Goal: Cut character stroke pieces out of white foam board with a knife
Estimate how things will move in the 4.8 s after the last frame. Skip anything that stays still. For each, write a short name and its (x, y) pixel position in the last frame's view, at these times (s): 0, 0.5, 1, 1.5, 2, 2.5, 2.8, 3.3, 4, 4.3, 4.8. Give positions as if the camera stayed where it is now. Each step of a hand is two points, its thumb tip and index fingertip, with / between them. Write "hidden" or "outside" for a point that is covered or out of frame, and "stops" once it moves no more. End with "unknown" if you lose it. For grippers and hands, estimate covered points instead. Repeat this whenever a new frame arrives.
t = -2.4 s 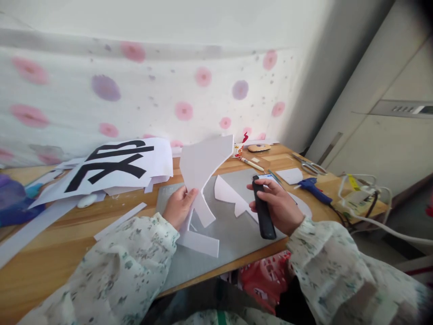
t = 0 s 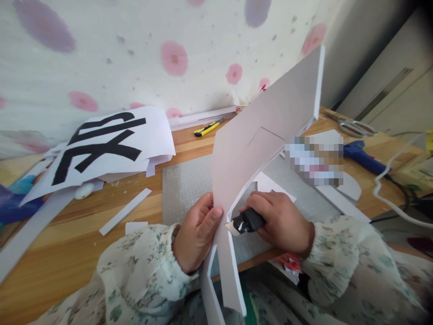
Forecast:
large white foam character piece: (230, 185) (231, 186) (231, 187) (226, 182) (222, 181) (229, 184) (228, 185) (228, 188) (230, 190) (222, 183) (219, 188)
black utility knife: (248, 221) (249, 220) (249, 219) (248, 216) (263, 211) (256, 202) (254, 204) (253, 208) (254, 215) (264, 213) (249, 201)
left hand: (225, 206)/(227, 217) (223, 209)/(228, 221) (224, 210)/(233, 215) (222, 204)/(226, 216) (218, 194)/(221, 208) (226, 200)/(235, 203) (227, 201)/(234, 205) (227, 201)/(236, 205) (226, 203)/(232, 213) (221, 197)/(224, 213) (219, 198)/(221, 223)
right hand: (245, 210)/(249, 216) (245, 206)/(251, 215) (246, 205)/(249, 212) (246, 210)/(244, 207) (254, 230)/(242, 203) (254, 212)/(254, 209) (250, 214)/(255, 213) (249, 219)/(255, 217) (250, 226)/(251, 220) (257, 224)/(248, 202) (247, 218)/(241, 190)

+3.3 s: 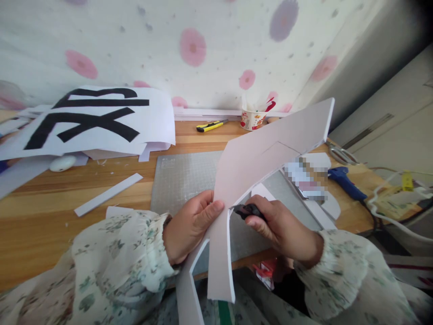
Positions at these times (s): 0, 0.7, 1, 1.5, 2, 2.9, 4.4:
black utility knife: (250, 211) (251, 218) (262, 217) (248, 204) (250, 203) (253, 199) (263, 194)
left hand: (228, 200)/(233, 206) (229, 202)/(230, 212) (225, 194)/(222, 212) (222, 196)/(218, 221) (226, 199)/(226, 216) (225, 200)/(222, 213) (226, 204)/(221, 216)
right hand: (247, 220)/(248, 220) (248, 228)/(245, 222) (255, 227)/(246, 204) (245, 219)/(240, 192) (247, 218)/(242, 190) (250, 214)/(248, 188) (258, 207)/(255, 186)

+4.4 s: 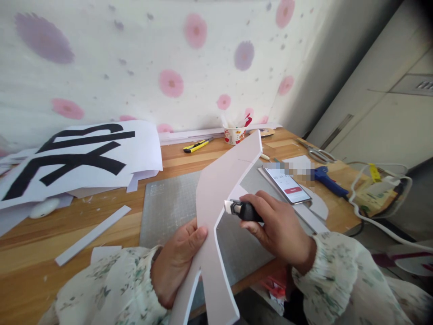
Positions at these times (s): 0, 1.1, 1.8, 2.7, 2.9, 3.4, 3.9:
large white foam character piece: (210, 212) (210, 212) (212, 213) (84, 203) (117, 226) (179, 232) (212, 222)
black utility knife: (246, 210) (259, 192) (299, 169) (204, 274) outside (265, 205) (255, 186)
curved notched foam offcut: (239, 192) (239, 192) (239, 192) (239, 192) (239, 192) (239, 192) (207, 185)
left hand: (211, 226)/(209, 240) (215, 229)/(210, 242) (217, 231)/(217, 227) (66, 223)/(88, 208) (107, 243)/(122, 230) (169, 258)/(168, 232) (198, 258)/(206, 236)
right hand: (241, 225)/(240, 202) (251, 202)/(254, 186) (287, 170)/(281, 168) (205, 297)/(201, 282) outside (265, 216)/(264, 205) (253, 201)/(249, 197)

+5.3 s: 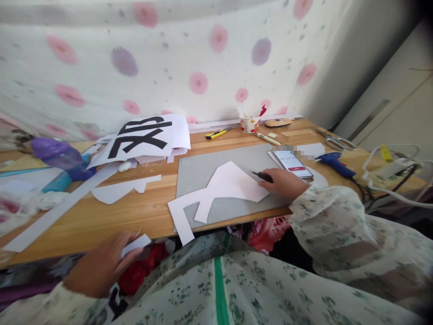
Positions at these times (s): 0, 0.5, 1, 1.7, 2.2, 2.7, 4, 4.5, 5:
large white foam character piece: (218, 189) (217, 189) (218, 190) (223, 175) (230, 147) (228, 154) (229, 152) (227, 151) hidden
black utility knife: (265, 177) (274, 175) (276, 184) (282, 165) (252, 176) (246, 184) (244, 169) (265, 184) (241, 181)
left hand: (136, 244)/(136, 237) (187, 206)/(193, 196) (194, 202)/(193, 195) (201, 181)/(195, 184) (220, 160)/(220, 169) (221, 166)/(218, 173) (223, 169)/(220, 174) (220, 160)/(219, 172) unknown
right hand: (259, 182)/(260, 178) (270, 181)/(267, 171) (273, 189)/(270, 190) (273, 164)/(272, 162) (249, 181)/(245, 172) (242, 188)/(241, 186) (237, 175)/(243, 169) (258, 190)/(248, 179) (236, 181)/(235, 188)

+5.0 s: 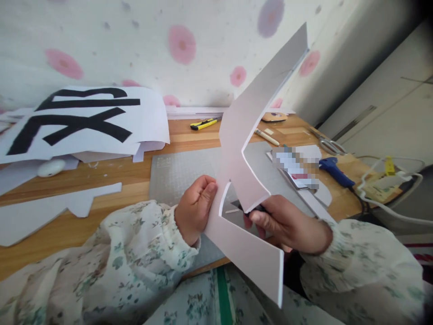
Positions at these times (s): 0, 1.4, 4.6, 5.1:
large white foam character piece: hidden (241, 166) hidden (218, 145)
black utility knife: (253, 210) (225, 224) (245, 184) (266, 192)
right hand: (248, 214)/(241, 218) (233, 232)/(239, 234) (260, 172)/(250, 170) (250, 217)/(246, 210)

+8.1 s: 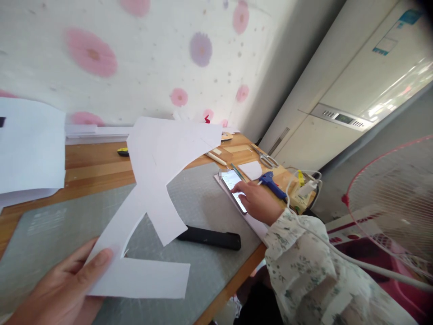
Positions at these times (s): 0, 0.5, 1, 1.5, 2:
large white foam character piece: hidden (154, 192) (156, 193) (167, 206) (176, 219)
black utility knife: (208, 237) (208, 237) (208, 223) (153, 289) (154, 297)
right hand: (241, 196)/(233, 193) (214, 214)/(214, 208) (207, 232)/(195, 221) (164, 309)/(136, 297) (155, 323)/(123, 314)

